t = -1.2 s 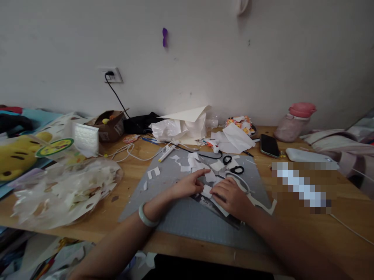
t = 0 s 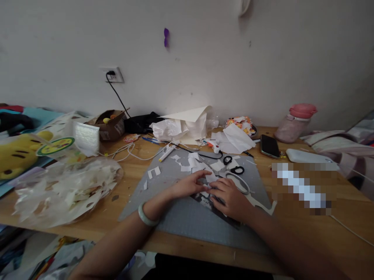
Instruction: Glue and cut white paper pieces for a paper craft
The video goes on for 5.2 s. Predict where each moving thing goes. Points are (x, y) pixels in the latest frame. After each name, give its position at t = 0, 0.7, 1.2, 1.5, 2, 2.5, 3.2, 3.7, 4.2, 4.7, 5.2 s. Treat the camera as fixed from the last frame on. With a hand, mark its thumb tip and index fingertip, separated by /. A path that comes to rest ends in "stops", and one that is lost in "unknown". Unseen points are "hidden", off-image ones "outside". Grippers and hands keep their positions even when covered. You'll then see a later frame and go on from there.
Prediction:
large white-handled scissors: (226, 181) (226, 181) (226, 181) (226, 181) (226, 181) (226, 181) (226, 181) (224, 184) (228, 177) (238, 162) (227, 169)
notched white paper piece: (202, 170) (202, 166) (202, 166) (201, 166) (200, 165) (196, 166) (195, 163) (196, 163) (194, 161) (173, 145) (181, 157)
narrow white paper strip: (214, 179) (218, 178) (218, 179) (220, 179) (221, 184) (254, 165) (260, 173) stops
left hand: (204, 190)/(212, 175) (199, 185)/(203, 163) (201, 183)/(203, 163) (200, 176)/(202, 161) (198, 170)/(199, 160) (196, 166)/(197, 165) (198, 173)/(195, 157) (199, 181)/(199, 161) (199, 183)/(199, 159) (180, 154)/(170, 138) (187, 158)/(190, 153)
right hand: (212, 198)/(205, 194) (239, 177)/(231, 169) (227, 179)/(222, 179) (223, 183)/(223, 177) (225, 192)/(222, 189) (254, 165)/(248, 165) (222, 192)/(227, 184) (223, 187)/(227, 180) (228, 177)/(230, 178) (242, 166)/(231, 172) (234, 173)/(222, 179)

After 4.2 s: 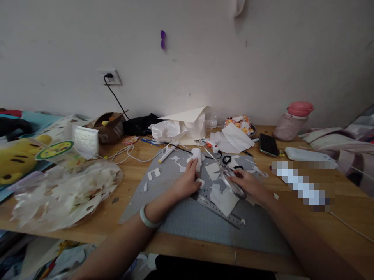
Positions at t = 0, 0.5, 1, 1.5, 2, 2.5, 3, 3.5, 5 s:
large white-handled scissors: (227, 176) (236, 161) (226, 168) (225, 166) (223, 168) (227, 165) (228, 173) (234, 169) (234, 169)
notched white paper piece: (193, 161) (173, 146) (180, 158) (180, 161) stops
left hand: (199, 183)/(199, 159) (179, 155)/(169, 139) (186, 158)/(189, 153) (197, 182)/(203, 166) (196, 180)/(205, 168) (191, 173)/(196, 159) (176, 166)/(184, 157) (199, 181)/(198, 176) (209, 199)/(207, 201)
right hand: (228, 177)/(229, 177) (241, 165)/(230, 171) (233, 172)/(222, 178) (230, 173)/(223, 176) (228, 177)/(220, 179) (230, 180)/(225, 178) (237, 185)/(233, 170) (211, 205)/(211, 193) (215, 188)/(212, 191)

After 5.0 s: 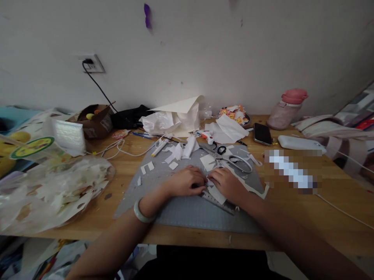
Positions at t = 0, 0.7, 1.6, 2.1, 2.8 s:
left hand: (204, 189)/(203, 191) (204, 188)/(202, 190) (203, 190)/(210, 185) (204, 189)/(210, 182) (205, 189)/(208, 182)
right hand: (210, 178)/(208, 181) (209, 178)/(206, 179) (212, 176)/(209, 177) (211, 186)/(210, 182) (211, 182)/(211, 184)

